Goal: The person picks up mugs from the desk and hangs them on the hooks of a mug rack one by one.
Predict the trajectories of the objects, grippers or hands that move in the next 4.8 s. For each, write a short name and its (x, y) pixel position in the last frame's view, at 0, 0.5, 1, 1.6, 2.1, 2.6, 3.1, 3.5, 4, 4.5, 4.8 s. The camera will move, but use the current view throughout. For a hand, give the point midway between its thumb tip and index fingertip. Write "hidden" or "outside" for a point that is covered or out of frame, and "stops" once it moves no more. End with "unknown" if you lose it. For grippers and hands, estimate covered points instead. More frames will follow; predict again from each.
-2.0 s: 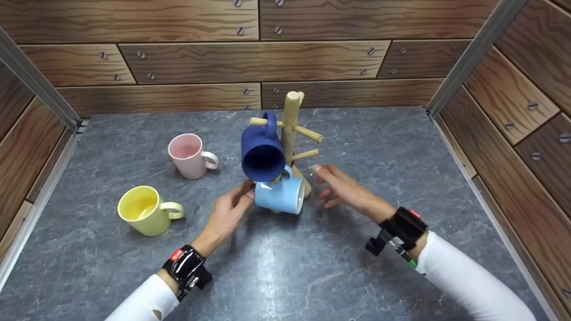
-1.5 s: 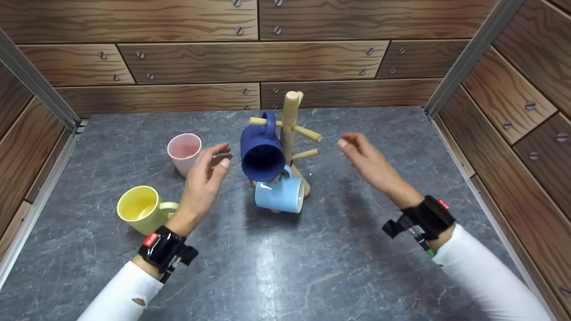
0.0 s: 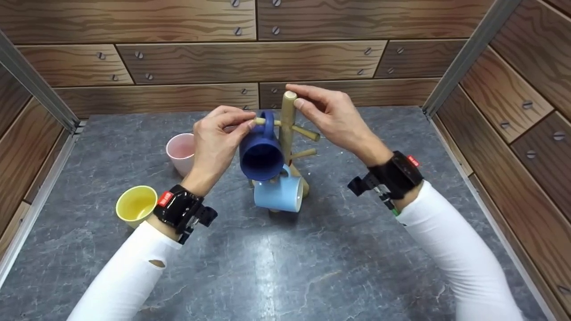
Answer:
light blue mug: (278, 193) (279, 194) (274, 191) (271, 188) (270, 185) stops
wooden mug rack: (285, 143) (286, 143) (288, 145) (294, 148) (297, 151) (305, 153) (302, 146) stops
yellow mug: (137, 206) (137, 206) (137, 206) (137, 206) (137, 206) (137, 206) (137, 206) (137, 206) (137, 206) (155, 208) (156, 209)
left hand: (264, 123) (266, 123) (267, 115) (275, 108) (282, 106) (294, 105) (249, 109) (203, 140) (178, 186) (171, 210) (169, 210)
right hand: (299, 101) (298, 104) (301, 106) (304, 109) (307, 111) (313, 115) (336, 96) (365, 99) (373, 114) (373, 125) (373, 127)

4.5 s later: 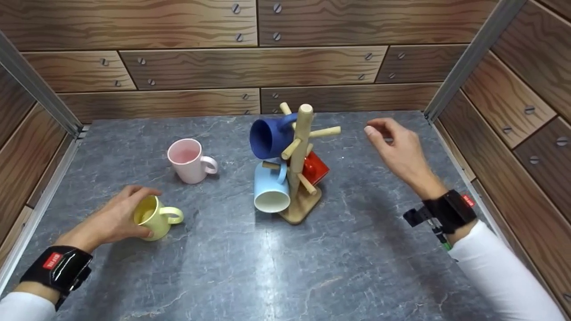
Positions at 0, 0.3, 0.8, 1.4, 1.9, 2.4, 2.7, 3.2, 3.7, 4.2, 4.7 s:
yellow mug: (153, 218) (154, 219) (164, 204) (210, 199) (240, 200) (260, 203) (267, 202) (267, 197) (272, 182) (277, 175) (279, 170)
left hand: (171, 216) (170, 216) (173, 202) (211, 192) (238, 190) (259, 190) (264, 190) (266, 184) (268, 165) (269, 160) (274, 157)
right hand: (374, 131) (374, 133) (375, 135) (373, 145) (356, 161) (323, 183) (304, 189) (297, 190) (306, 177) (309, 173) (313, 164)

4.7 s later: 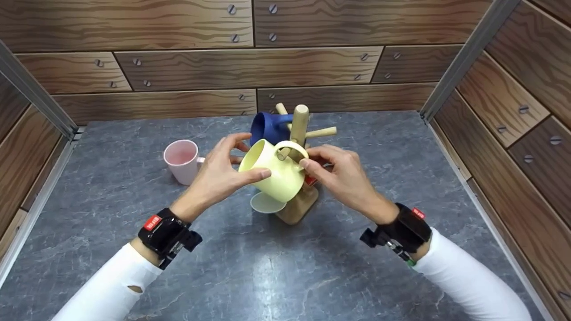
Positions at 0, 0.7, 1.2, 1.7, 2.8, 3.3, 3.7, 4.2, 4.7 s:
wooden mug rack: (297, 138) (297, 138) (297, 138) (297, 138) (297, 138) (297, 150) stops
yellow mug: (274, 171) (283, 175) (287, 178) stops
left hand: (270, 158) (263, 159) (233, 164) (223, 179) (304, 165) (299, 162) stops
right hand: (309, 165) (317, 159) (346, 158) (355, 167) (308, 112) (300, 117) stops

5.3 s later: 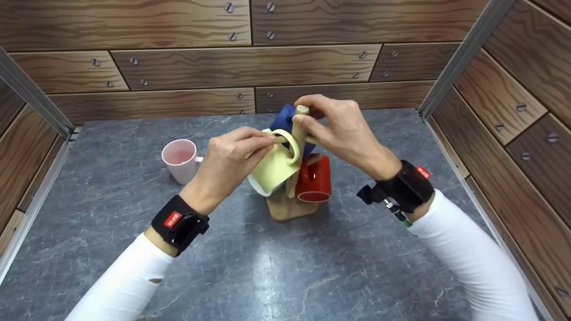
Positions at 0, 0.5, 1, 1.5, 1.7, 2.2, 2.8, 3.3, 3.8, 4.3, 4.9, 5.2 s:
light blue mug: (258, 186) (265, 184) (271, 177) stops
yellow mug: (276, 166) (271, 156) (271, 147) stops
pink mug: (181, 160) (181, 160) (181, 160) (181, 160) (181, 160) (181, 160) (181, 160) (181, 160) (199, 163) (201, 162) (214, 174) (230, 186)
left hand: (283, 148) (279, 136) (280, 128) (255, 127) (231, 134) (192, 158) (202, 157) (214, 157) (208, 163) (206, 161) (211, 167) (221, 179)
right hand: (303, 119) (307, 117) (306, 116) (327, 100) (343, 99) (363, 133) (369, 155) (370, 159) (367, 161) (364, 163) (359, 165) (355, 167)

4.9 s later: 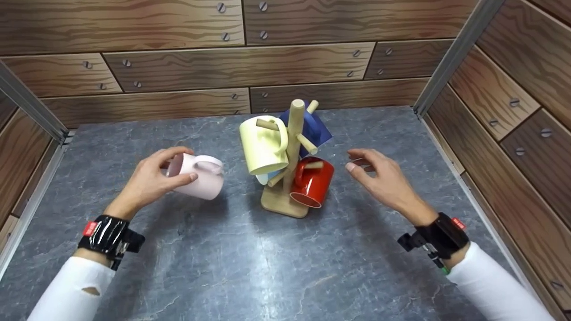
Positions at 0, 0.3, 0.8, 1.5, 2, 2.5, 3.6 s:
pink mug: (198, 177) (213, 188) (245, 207) (291, 203) (301, 197) (305, 190) (305, 176)
left hand: (206, 169) (216, 180) (250, 196) (293, 193) (301, 191) (302, 188) (300, 178)
right hand: (354, 164) (351, 165) (342, 171) (327, 188) (330, 185) (336, 173) (327, 151)

